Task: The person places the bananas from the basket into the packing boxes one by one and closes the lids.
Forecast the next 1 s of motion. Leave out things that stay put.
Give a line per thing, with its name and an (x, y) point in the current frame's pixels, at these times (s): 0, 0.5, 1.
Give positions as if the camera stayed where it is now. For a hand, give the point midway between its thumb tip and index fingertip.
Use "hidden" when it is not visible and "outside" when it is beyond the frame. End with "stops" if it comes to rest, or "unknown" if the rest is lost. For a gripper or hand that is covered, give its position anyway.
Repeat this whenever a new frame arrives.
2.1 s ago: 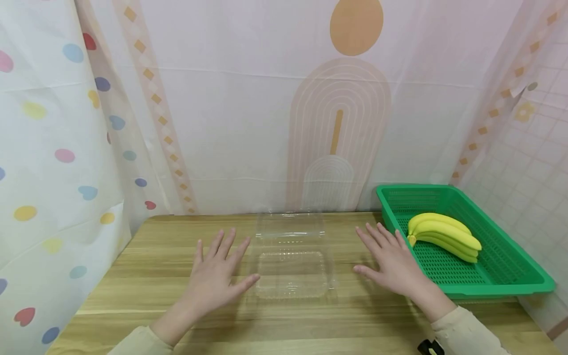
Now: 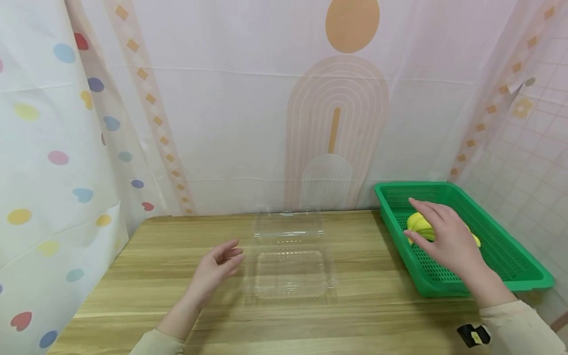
right hand: (392, 217) (404, 210) (416, 201)

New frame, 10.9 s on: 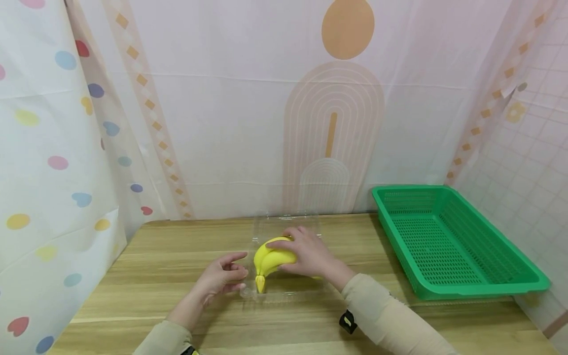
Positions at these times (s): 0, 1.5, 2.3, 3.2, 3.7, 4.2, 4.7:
right hand: (261, 255) (259, 259) (278, 247) (302, 230) (313, 223) (319, 222) (318, 222)

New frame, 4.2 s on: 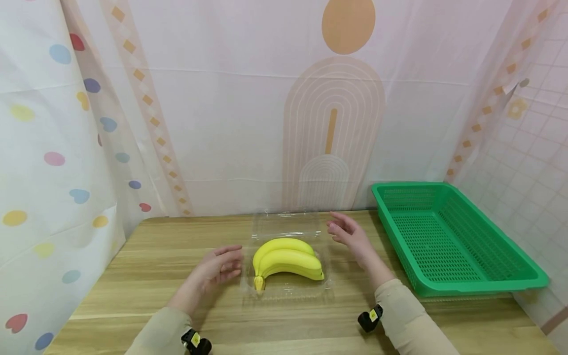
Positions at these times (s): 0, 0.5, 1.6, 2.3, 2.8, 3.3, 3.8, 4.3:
clear plastic clamshell box: (288, 258) (288, 258) (288, 257) (288, 249) (288, 245) (287, 245) (288, 246) (288, 250)
left hand: (229, 248) (227, 235) (233, 220) (236, 216) (236, 212) (235, 214) (234, 219) (234, 227)
right hand: (318, 219) (317, 219) (312, 217) (311, 211) (310, 208) (312, 208) (314, 213) (315, 221)

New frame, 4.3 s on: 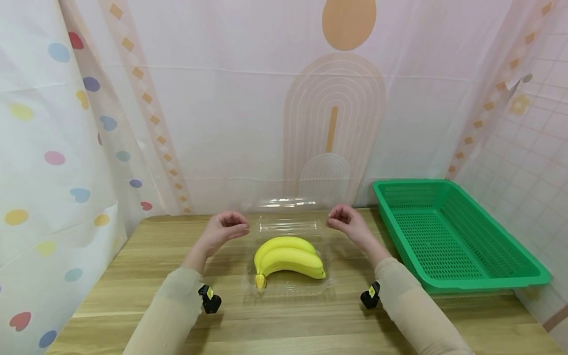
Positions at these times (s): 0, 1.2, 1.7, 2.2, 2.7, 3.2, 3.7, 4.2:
clear plastic clamshell box: (288, 248) (289, 259) stops
left hand: (235, 226) (233, 239) (234, 245) (234, 252) (234, 253) (233, 253) (233, 250) (229, 249)
right hand: (316, 219) (318, 237) (317, 243) (318, 248) (318, 248) (319, 247) (322, 247) (324, 246)

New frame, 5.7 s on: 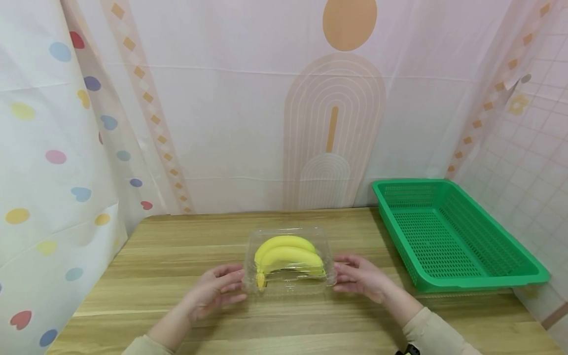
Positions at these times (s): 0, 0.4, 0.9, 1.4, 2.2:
left hand: (231, 268) (235, 271) (236, 275) stops
right hand: (321, 262) (319, 265) (318, 273) stops

